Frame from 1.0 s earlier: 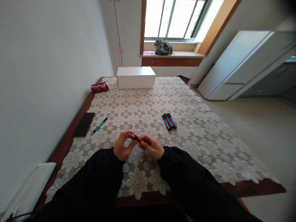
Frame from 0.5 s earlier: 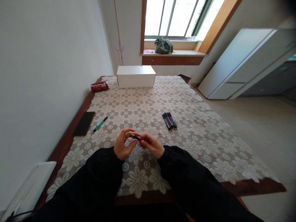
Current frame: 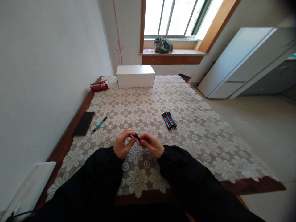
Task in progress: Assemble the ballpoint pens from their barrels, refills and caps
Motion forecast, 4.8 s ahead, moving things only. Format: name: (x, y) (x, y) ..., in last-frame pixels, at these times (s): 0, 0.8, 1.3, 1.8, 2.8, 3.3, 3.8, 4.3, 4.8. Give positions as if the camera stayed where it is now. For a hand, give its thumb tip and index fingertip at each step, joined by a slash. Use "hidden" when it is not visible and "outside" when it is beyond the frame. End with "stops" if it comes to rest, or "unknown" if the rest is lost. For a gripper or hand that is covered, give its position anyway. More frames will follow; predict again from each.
left hand: (137, 139)/(137, 135) (138, 139)/(136, 137) (137, 140)/(135, 141) (136, 138)/(135, 143) (136, 138)/(134, 147) (138, 141)/(137, 140) (138, 141)/(136, 141) (137, 140)/(135, 140) (136, 138)/(134, 138)
right hand: (140, 141)/(139, 142) (139, 141)/(140, 142) (141, 141)/(140, 142) (141, 142)/(139, 143) (140, 142)/(141, 143) (140, 142)/(141, 141) (141, 140)/(142, 141) (142, 139)/(144, 140) (143, 139)/(144, 137)

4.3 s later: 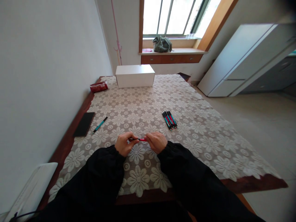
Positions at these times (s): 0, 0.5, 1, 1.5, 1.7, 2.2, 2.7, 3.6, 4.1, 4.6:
red and black ballpoint pen: (142, 139) (141, 136) (141, 136) (142, 135) (143, 135) (138, 131) (135, 130) stops
teal and black ballpoint pen: (166, 121) (166, 121) (166, 121) (166, 121) (166, 121) (166, 121) (161, 122) (163, 125) stops
left hand: (137, 139)/(136, 139) (136, 137)/(134, 137) (136, 136)/(133, 136) (136, 137)/(134, 138) (136, 138)/(137, 135) (132, 135)/(134, 133) (129, 133)/(133, 130) stops
right hand: (143, 138)/(144, 139) (144, 138)/(144, 136) (146, 135)/(145, 135) (147, 134)/(148, 135) (152, 128)/(151, 130) (167, 125)/(169, 126) (172, 119)/(167, 120) (182, 118)/(170, 125) (180, 120)/(173, 127) (181, 120)/(173, 128)

